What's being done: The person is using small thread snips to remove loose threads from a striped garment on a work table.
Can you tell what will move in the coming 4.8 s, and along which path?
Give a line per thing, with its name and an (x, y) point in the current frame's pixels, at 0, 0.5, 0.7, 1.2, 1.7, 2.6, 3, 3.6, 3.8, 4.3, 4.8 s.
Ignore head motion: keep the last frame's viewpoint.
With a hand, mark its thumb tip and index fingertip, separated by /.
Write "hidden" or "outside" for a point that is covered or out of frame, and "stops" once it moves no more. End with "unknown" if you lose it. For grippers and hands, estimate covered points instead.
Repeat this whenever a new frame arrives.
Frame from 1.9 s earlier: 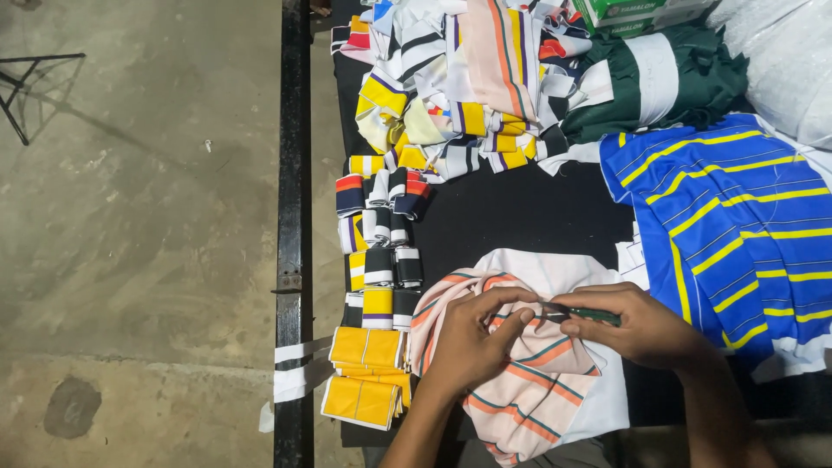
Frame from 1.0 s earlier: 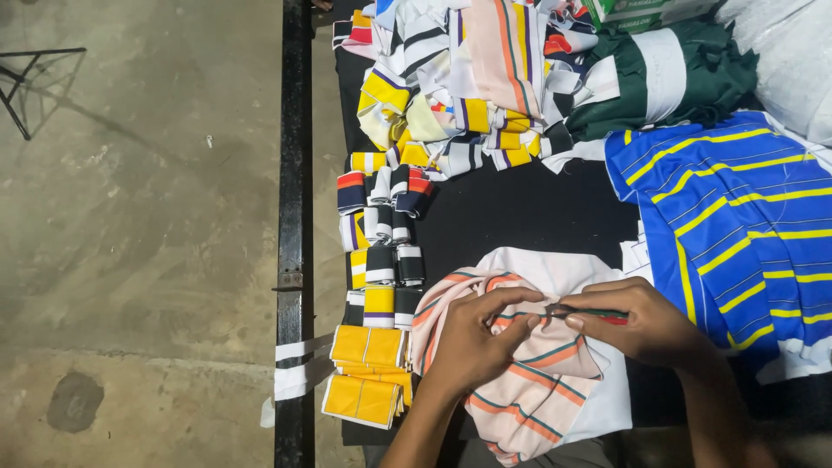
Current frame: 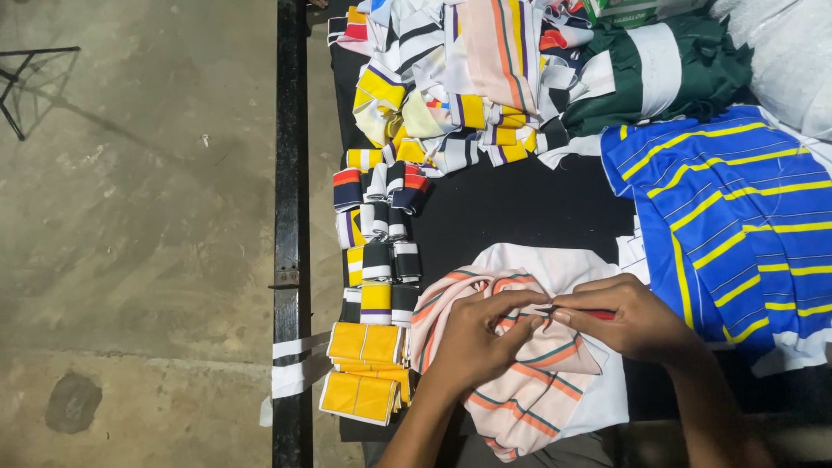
right hand: (557, 320)/(544, 308) (559, 321)/(546, 311) (560, 317)/(547, 306) (552, 321)/(545, 320) (559, 320)/(547, 317) (559, 323)/(545, 312) (552, 323)/(552, 329) (557, 325)/(544, 322) (561, 324)/(545, 316) (553, 329)/(546, 331) (554, 330)/(556, 335)

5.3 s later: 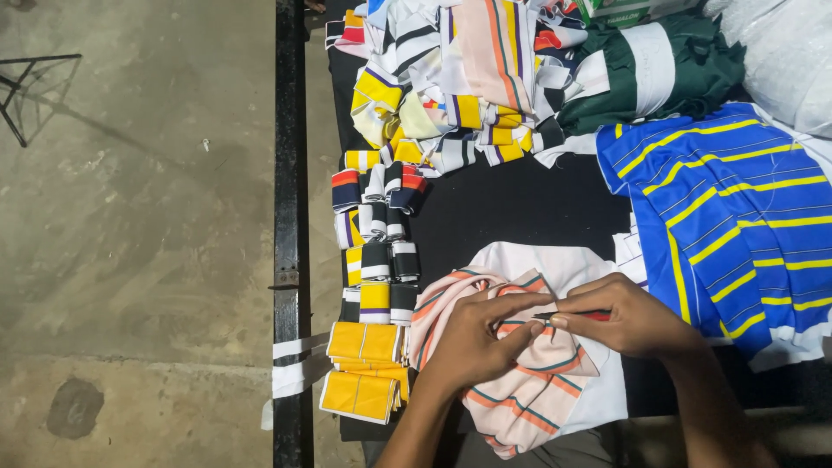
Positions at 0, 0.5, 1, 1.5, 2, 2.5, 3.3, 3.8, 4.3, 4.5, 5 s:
green and red thread snips: (572, 315) (563, 315) (570, 314) (561, 317) (567, 315) (579, 308) (579, 311) (571, 315) (600, 311) (615, 308) (577, 278)
left hand: (540, 327)/(550, 299) (541, 328)/(548, 297) (540, 328)/(547, 295) (545, 330)/(547, 293) (546, 330)/(547, 291) (505, 317)/(526, 296) (534, 330)/(537, 286) (533, 330)/(537, 284) (535, 332)/(536, 289) (534, 325)/(526, 315) (512, 336)/(559, 331)
right hand: (551, 324)/(547, 328) (543, 324)/(558, 337) (552, 323)/(553, 330) (541, 324)/(568, 338) (549, 323)/(562, 336) (562, 317)/(551, 312) (587, 317)/(558, 305) (573, 325)/(539, 295) (605, 315)/(576, 313) (624, 313)/(591, 316) (581, 285)/(566, 283)

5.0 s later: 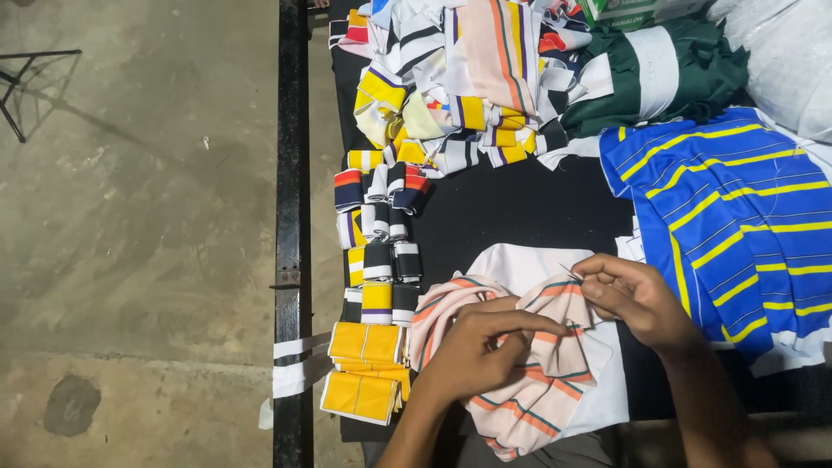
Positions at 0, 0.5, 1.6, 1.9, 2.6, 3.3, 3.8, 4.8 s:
green and red thread snips: (581, 279) (593, 311) (582, 306) (582, 306) (580, 305) (581, 305) (577, 306) (571, 308)
left hand: (516, 337)/(564, 333) (539, 318)/(545, 291) (539, 320)/(547, 289) (537, 319)/(546, 288) (540, 320)/(545, 284) (540, 317)/(545, 286) (539, 315)/(545, 290) (541, 320)/(550, 292)
right hand: (585, 287)/(570, 285) (578, 323)/(560, 311) (558, 314)/(546, 304) (556, 312)/(543, 306) (555, 311)/(543, 305) (559, 310)/(549, 309) (557, 315)/(541, 304) (548, 308)/(523, 309)

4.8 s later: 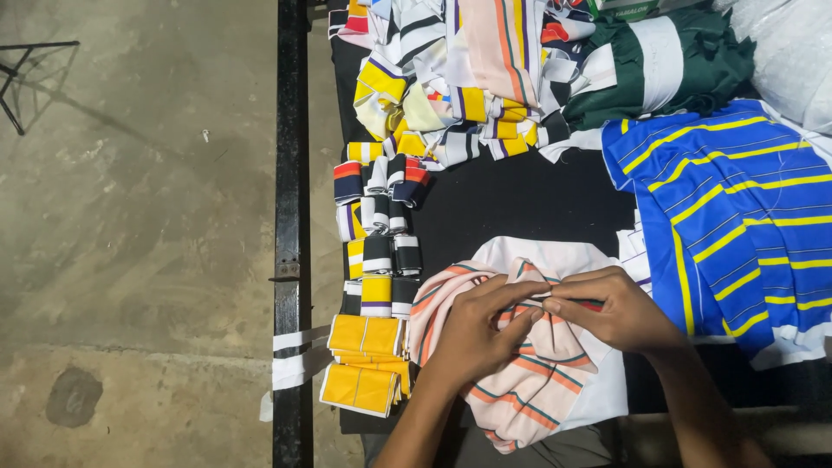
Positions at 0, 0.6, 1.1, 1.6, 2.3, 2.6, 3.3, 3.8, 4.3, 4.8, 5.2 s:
green and red thread snips: (571, 302) (579, 297) (570, 303) (566, 306) (592, 289) (574, 312) (596, 332) (597, 308) (579, 284) (581, 307) (575, 308)
left hand: (540, 313)/(549, 285) (539, 312)/(544, 282) (543, 318)/(548, 283) (543, 319)/(554, 282) (536, 313)/(539, 262) (527, 321)/(542, 273) (502, 309)/(509, 299) (507, 299)/(509, 299) (528, 323)/(528, 297) (526, 313)/(532, 294) (534, 319)/(536, 300)
right hand: (547, 301)/(521, 303) (557, 305)/(545, 299) (547, 310)/(539, 305) (545, 305)/(520, 301) (580, 299)/(556, 284) (569, 315)/(543, 286) (590, 343)/(562, 340) (598, 316)/(567, 312) (578, 288)/(558, 269) (562, 317)/(549, 311) (558, 321)/(543, 310)

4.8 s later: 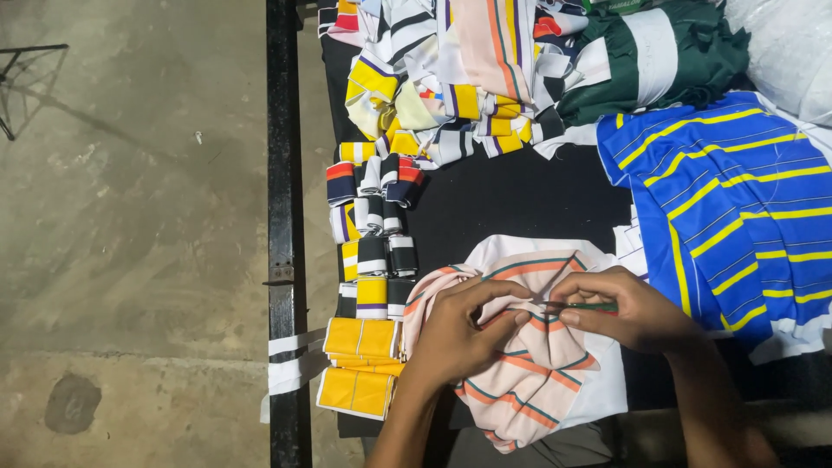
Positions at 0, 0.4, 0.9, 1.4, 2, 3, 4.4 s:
green and red thread snips: (580, 306) (574, 307) (568, 310) (568, 309) (572, 307) (559, 314) (586, 317)
left hand: (525, 314)/(530, 294) (533, 319)/(534, 301) (536, 324)/(537, 303) (537, 323)/(538, 300) (522, 319)/(538, 298) (529, 328)/(546, 293) (520, 342)/(548, 301)
right hand: (560, 316)/(548, 310) (557, 321)/(541, 310) (543, 320)/(534, 316) (544, 322)/(538, 320) (554, 319)/(540, 307) (537, 326)/(530, 320) (595, 322)/(565, 313)

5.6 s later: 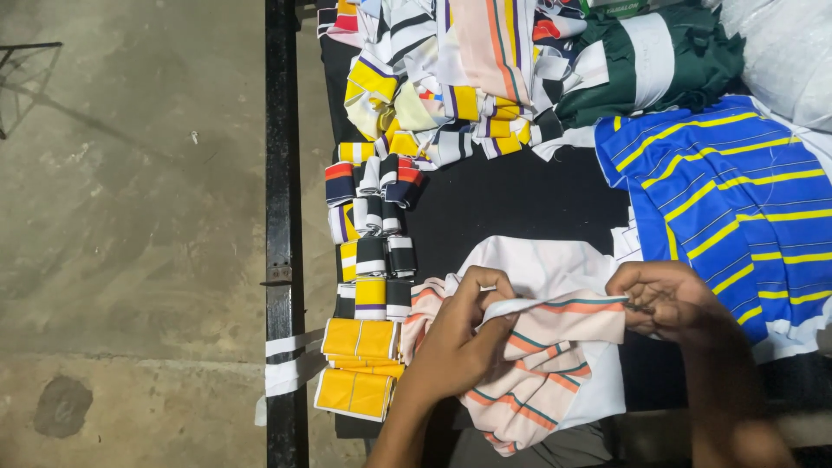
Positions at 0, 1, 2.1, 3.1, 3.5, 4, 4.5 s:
green and red thread snips: (638, 306) (595, 289) (585, 273) (566, 304) (569, 305) (572, 303) (563, 306)
left hand: (505, 315)/(508, 304) (500, 299)/(519, 305) (520, 322)/(530, 280) (524, 319)/(537, 278) stops
right hand: (654, 311)/(611, 312) (596, 292)/(571, 290) (593, 276)/(567, 255) (549, 313)/(538, 303) (550, 312)/(540, 304) (552, 314)/(543, 302) (542, 311)/(557, 322)

